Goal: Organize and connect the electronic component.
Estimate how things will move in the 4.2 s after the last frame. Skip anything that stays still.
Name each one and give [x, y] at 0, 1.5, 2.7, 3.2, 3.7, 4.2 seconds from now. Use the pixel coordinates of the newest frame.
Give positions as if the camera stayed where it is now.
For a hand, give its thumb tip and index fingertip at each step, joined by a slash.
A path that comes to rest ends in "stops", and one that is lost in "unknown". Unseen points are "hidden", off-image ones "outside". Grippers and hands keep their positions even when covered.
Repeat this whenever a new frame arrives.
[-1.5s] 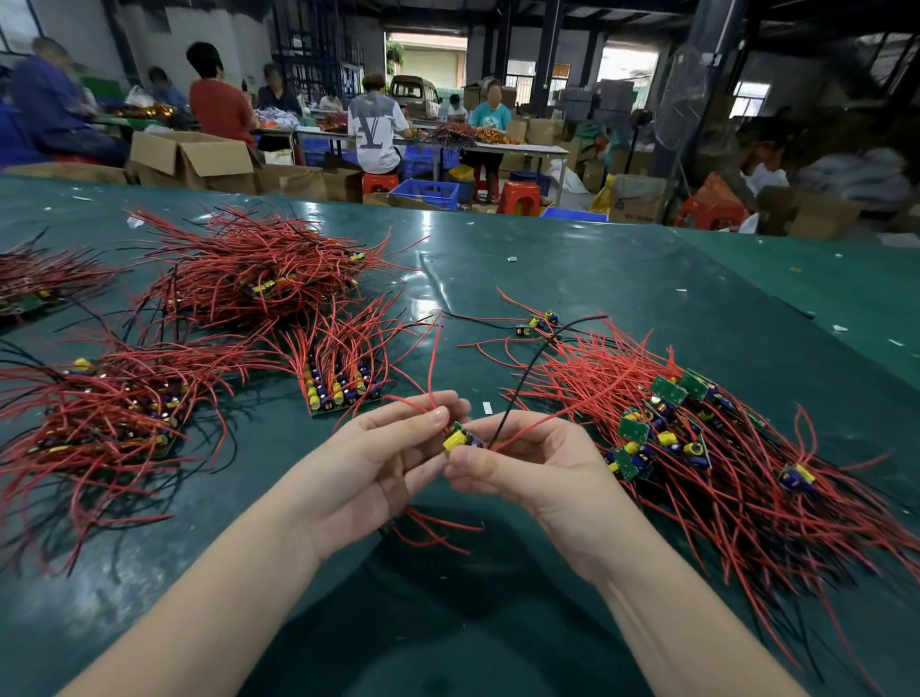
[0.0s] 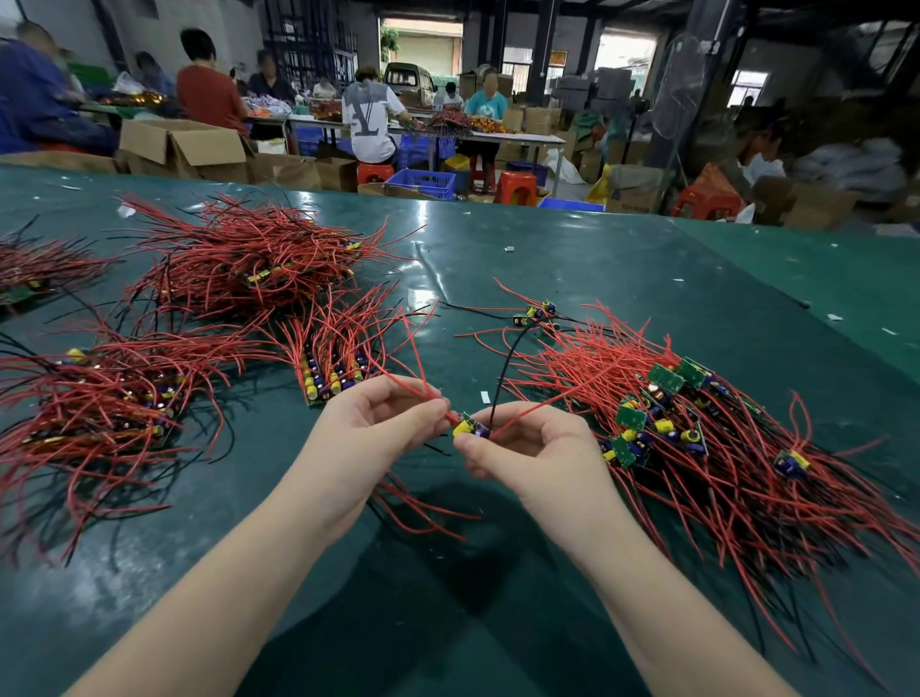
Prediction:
small circuit board with red and black wires: [470, 428] [478, 428] [488, 445] [488, 442] [493, 442] [493, 449]
left hand: [442, 405]/[438, 398] [454, 413]/[465, 402] [439, 399]/[443, 375] [426, 386]/[432, 373] [405, 368]/[413, 354] [386, 364]/[384, 342]
right hand: [457, 446]/[466, 430] [461, 432]/[465, 436] [454, 445]/[463, 453] [453, 436]/[460, 450] [454, 436]/[464, 452] [448, 445]/[459, 461]

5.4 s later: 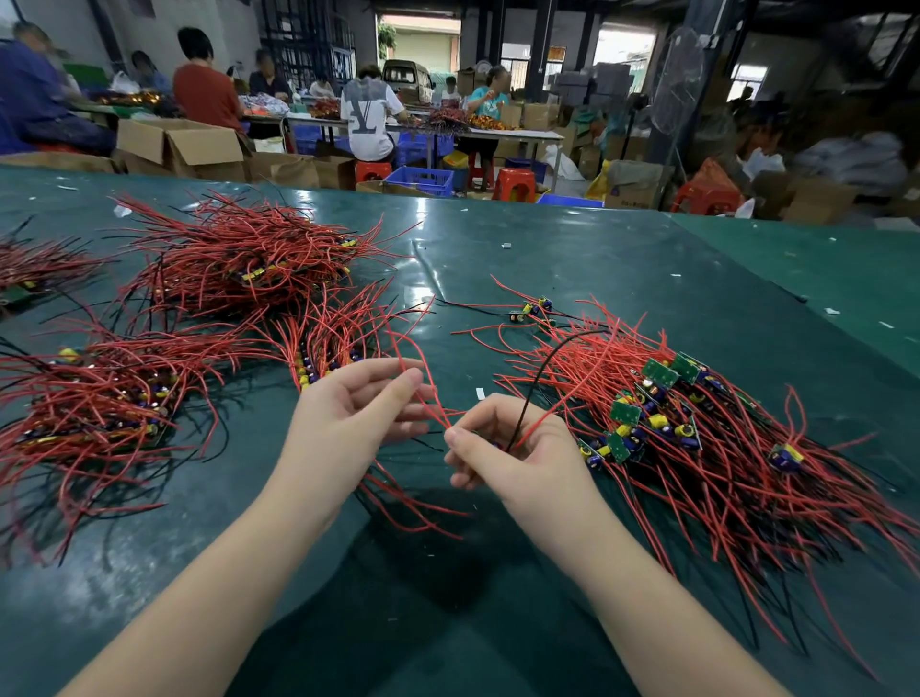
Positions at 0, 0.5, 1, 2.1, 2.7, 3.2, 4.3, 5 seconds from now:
small circuit board with red and black wires: [480, 438] [475, 448] [480, 440] [507, 442] [520, 442] [515, 447] [495, 451] [457, 420]
left hand: [413, 375]/[424, 368] [377, 351]/[402, 341] [358, 341]/[378, 331] [363, 348]/[373, 346] [364, 351]/[374, 347] [365, 352]/[367, 336] [436, 401]/[457, 391] [459, 429]/[459, 411]
right hand: [445, 437]/[454, 450] [437, 452]/[448, 460] [447, 439]/[455, 449] [473, 427]/[479, 433] [480, 424]/[488, 428] [475, 429]/[481, 435] [459, 429]/[459, 432] [468, 422]/[466, 413]

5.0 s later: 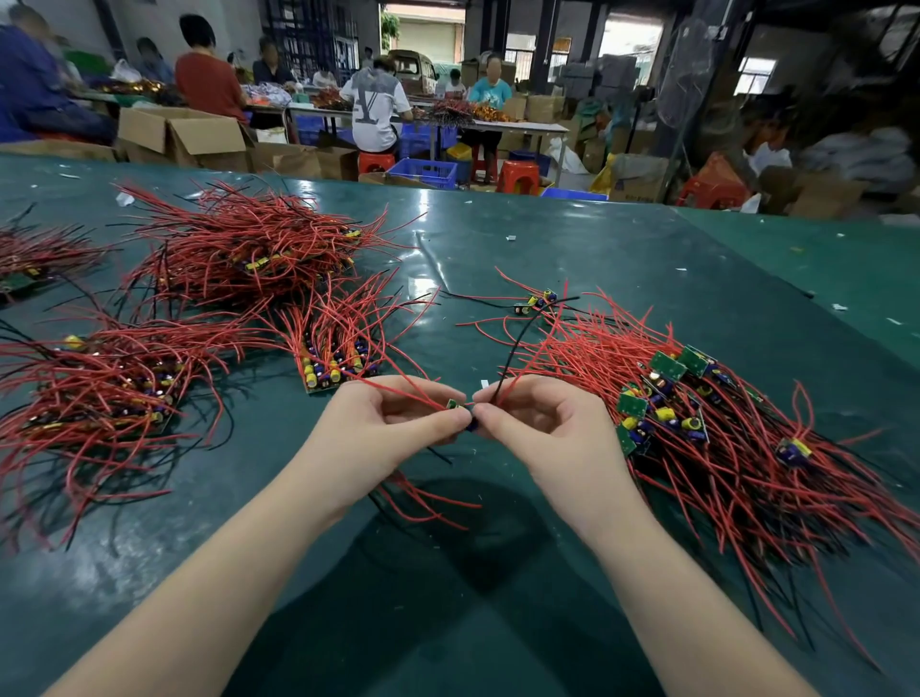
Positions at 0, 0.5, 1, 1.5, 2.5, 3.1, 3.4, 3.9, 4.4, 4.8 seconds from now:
small circuit board with red and black wires: [464, 411] [459, 387] [468, 384] [471, 393] [474, 385] [474, 394] [481, 393] [481, 384] [472, 390] [471, 387]
left hand: [466, 420]/[465, 402] [454, 394]/[457, 386] [450, 388]/[466, 383] [470, 409]/[470, 390] [473, 396]/[470, 378] [474, 408]/[474, 386] [479, 406]/[477, 386] [461, 393]/[474, 386] [474, 405]/[466, 389] [451, 392]/[468, 386]
right hand: [475, 413]/[474, 404] [484, 400]/[486, 390] [499, 393]/[502, 378] [494, 399]/[502, 379] [504, 382]/[512, 367] [509, 385]/[513, 377] [513, 377]/[527, 367] [526, 374]/[533, 359] [505, 383]/[501, 383] [499, 388]/[493, 386]

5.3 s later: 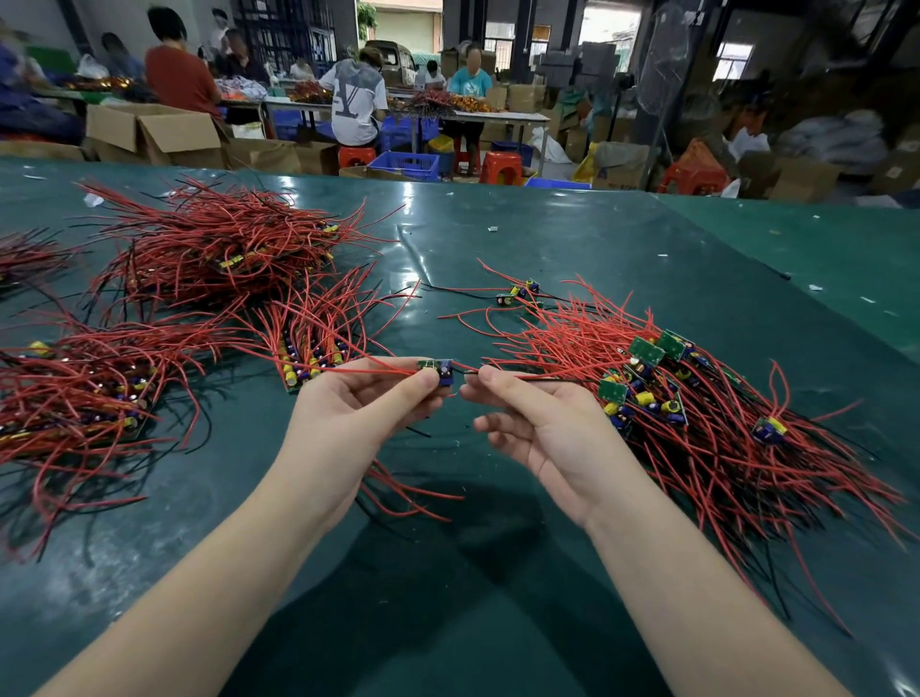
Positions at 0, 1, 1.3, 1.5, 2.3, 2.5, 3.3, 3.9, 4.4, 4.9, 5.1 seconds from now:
left hand: [425, 380]/[429, 368] [424, 378]/[438, 373] [420, 377]/[435, 372] [419, 373]/[436, 369] [428, 384]/[437, 374] [436, 385]/[437, 370] [444, 391]/[446, 377] [433, 386]/[432, 374] [416, 383]/[426, 377] [420, 387]/[436, 385] [421, 388]/[434, 382]
right hand: [475, 372]/[461, 388] [499, 356]/[493, 356] [516, 348]/[508, 345] [522, 345]/[514, 339] [472, 386]/[471, 387] [481, 372]/[473, 387] [471, 390]/[473, 398] [493, 366]/[479, 374] [537, 347]/[538, 330] [555, 339]/[553, 323] [561, 338]/[556, 323]

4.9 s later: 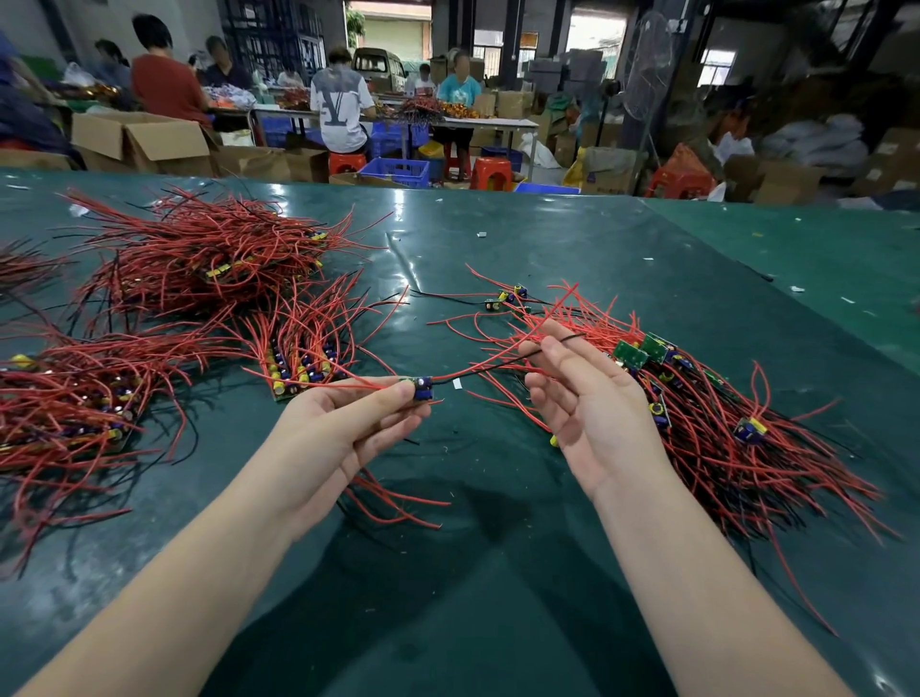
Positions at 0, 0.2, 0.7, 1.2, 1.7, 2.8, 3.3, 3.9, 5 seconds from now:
small circuit board with red and black wires: [418, 388] [418, 387] [417, 387] [397, 370] [419, 382] [424, 387] [422, 387] [412, 376] [412, 364]
left hand: [404, 391]/[420, 388] [405, 391]/[418, 385] [404, 388]/[418, 383] [383, 376]/[394, 370] [423, 393]/[415, 384] [422, 399]/[419, 382] [411, 392]/[414, 381] [398, 382]/[409, 373] [392, 369]/[410, 362]
right hand: [538, 341]/[536, 325] [544, 339]/[539, 324] [552, 337]/[547, 322] [524, 339]/[514, 366] [487, 361]/[475, 366] [551, 331]/[518, 334] [512, 338]/[488, 346] [540, 329]/[533, 325] [558, 325]/[548, 333]

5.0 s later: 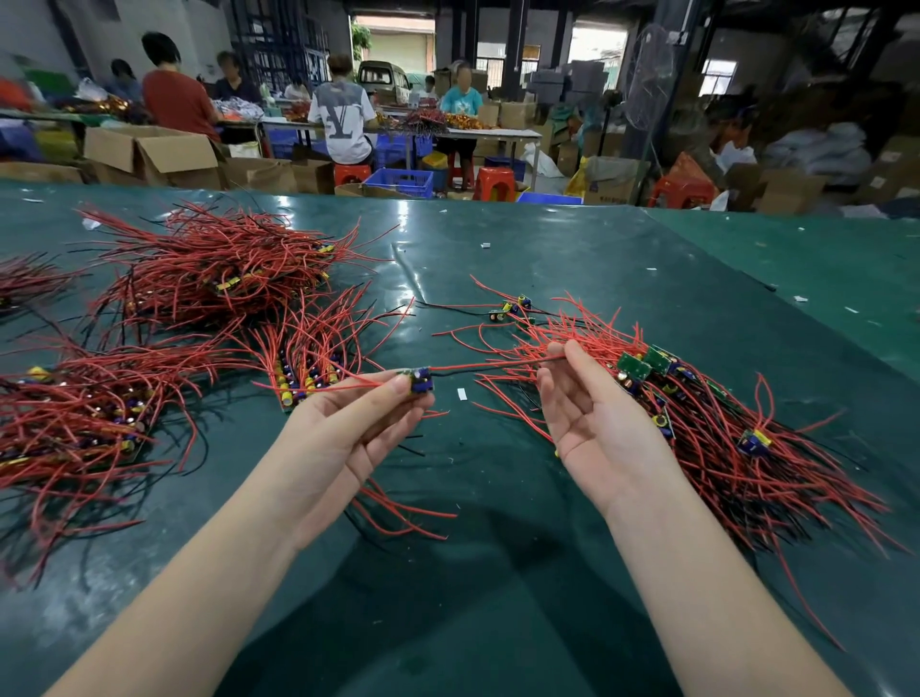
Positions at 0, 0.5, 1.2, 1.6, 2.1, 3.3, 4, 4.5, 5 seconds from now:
small circuit board with red and black wires: [417, 379] [445, 396] [448, 391] [437, 401] [443, 395] [445, 395] [449, 393] [438, 397] [618, 348]
left hand: [397, 385]/[415, 378] [410, 391]/[434, 383] [394, 387]/[396, 373] [393, 390]/[402, 379] [381, 374]/[392, 364] [352, 363]/[365, 356] [405, 398]/[405, 377] [403, 398]/[405, 386] [368, 368]/[397, 373]
right hand: [560, 340]/[550, 349] [442, 412]/[443, 406] [453, 400]/[441, 397] [427, 417]/[434, 414] [430, 412]/[439, 407] [444, 407]/[431, 401] [448, 403]/[437, 400] [433, 412]/[428, 407] [595, 348]/[595, 348]

